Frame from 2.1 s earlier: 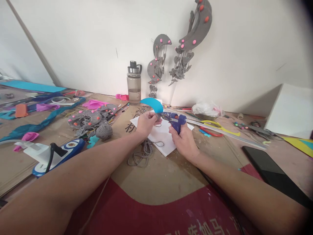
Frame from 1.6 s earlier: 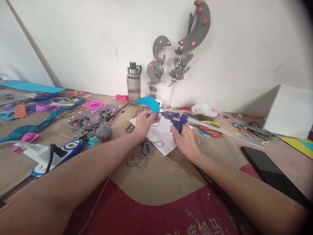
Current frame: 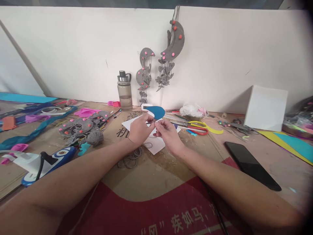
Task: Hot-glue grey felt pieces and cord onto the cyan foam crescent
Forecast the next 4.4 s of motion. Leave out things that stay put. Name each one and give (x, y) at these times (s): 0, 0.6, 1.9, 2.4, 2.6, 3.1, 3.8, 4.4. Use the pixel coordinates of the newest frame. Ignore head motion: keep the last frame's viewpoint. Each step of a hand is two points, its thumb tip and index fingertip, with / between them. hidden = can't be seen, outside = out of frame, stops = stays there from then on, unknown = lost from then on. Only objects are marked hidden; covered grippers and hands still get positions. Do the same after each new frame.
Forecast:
cyan foam crescent: (156, 111) (156, 111) (153, 108) (155, 110) (156, 111) (157, 111) (161, 113) (167, 119)
left hand: (152, 123)/(153, 123) (154, 123)/(153, 124) (158, 121)/(156, 124) (158, 121)/(158, 125) (158, 121)/(158, 124) (161, 128)/(157, 125) (159, 125)/(156, 125) (159, 122)/(156, 123)
right hand: (155, 123)/(157, 126) (158, 124)/(159, 126) (162, 121)/(162, 124) (163, 121)/(163, 125) (163, 122)/(163, 125) (164, 122)/(165, 125) (160, 125)/(158, 124) (160, 126)/(157, 124)

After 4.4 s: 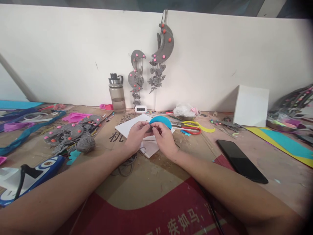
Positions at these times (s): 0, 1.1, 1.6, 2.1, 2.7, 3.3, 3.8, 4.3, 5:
cyan foam crescent: (161, 121) (138, 97) (131, 101) (133, 98) (136, 94) (89, 47) (149, 115) (149, 116) (144, 115)
blue hot glue gun: hidden (159, 131) (159, 131) (159, 131) (159, 131) (159, 131) (163, 128) (161, 125) (158, 119)
loose bundle of grey cord: (124, 166) (124, 166) (165, 159) (148, 214) (157, 153) (161, 201) (155, 193) stops
left hand: (153, 125)/(150, 126) (130, 105)/(129, 108) (123, 108)/(122, 109) unknown
right hand: (154, 128)/(150, 126) (145, 134)/(141, 135) (153, 139)/(137, 134) (158, 133)/(156, 132) (159, 126)/(162, 126) (165, 199)/(147, 193) (161, 133)/(168, 133) unknown

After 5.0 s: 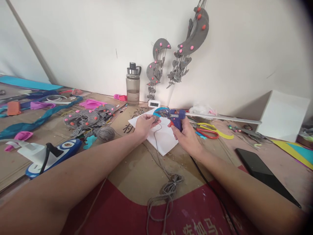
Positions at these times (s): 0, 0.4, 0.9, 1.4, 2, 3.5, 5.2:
cyan foam crescent: (161, 110) (161, 110) (162, 111) (162, 111) (162, 111) (161, 109) (170, 109)
blue hot glue gun: (176, 116) (175, 118) (175, 118) (175, 118) (175, 119) (179, 121) (187, 131)
right hand: (173, 126)/(174, 118) (171, 127)/(174, 117) (172, 128)/(174, 119) (172, 128)/(173, 119) (172, 129)/(173, 120) (177, 125)/(177, 127) unknown

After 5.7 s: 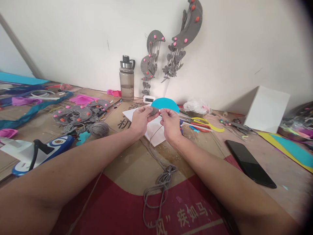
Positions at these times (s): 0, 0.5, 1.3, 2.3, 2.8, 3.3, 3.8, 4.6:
cyan foam crescent: (165, 104) (166, 104) (165, 105) (153, 100) (155, 98) (147, 101) (150, 103) (144, 101)
blue hot glue gun: (181, 123) (181, 123) (181, 123) (181, 123) (181, 123) (181, 123) (183, 111) (164, 110)
left hand: (154, 108)/(153, 110) (155, 108)/(153, 110) (163, 114)/(154, 109) (160, 112)/(155, 114) (160, 111)/(158, 113) (153, 111)/(153, 113) (155, 114)/(154, 115) (154, 112)/(151, 114)

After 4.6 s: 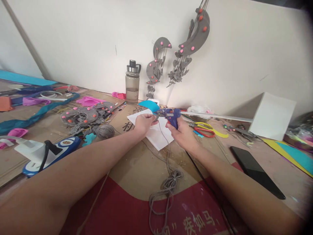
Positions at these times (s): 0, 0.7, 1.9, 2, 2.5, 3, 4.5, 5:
cyan foam crescent: (150, 105) (150, 105) (148, 104) (149, 104) (148, 103) (152, 103) (163, 107) (162, 106)
blue hot glue gun: (172, 116) (172, 116) (173, 115) (173, 115) (175, 114) (177, 118) (172, 122) (172, 122)
left hand: (158, 116)/(156, 118) (157, 116)/(155, 117) (157, 114)/(155, 116) (157, 113)/(155, 116) (157, 113)/(155, 115) (159, 113)/(158, 115) (167, 119)/(164, 121) (167, 119)/(165, 120)
right hand: (168, 124)/(168, 118) (169, 125)/(168, 118) (169, 124)/(168, 119) (169, 124)/(169, 119) (170, 123)/(171, 120) (176, 124)/(179, 127) (173, 117)/(173, 120) (174, 119)/(174, 121)

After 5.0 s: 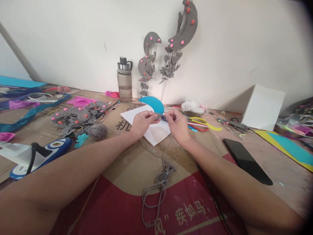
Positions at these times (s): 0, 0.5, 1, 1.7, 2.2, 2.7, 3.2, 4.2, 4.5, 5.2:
cyan foam crescent: (154, 102) (154, 102) (153, 102) (154, 102) (157, 104) (167, 109) (166, 110) (167, 109) (168, 109) (171, 109)

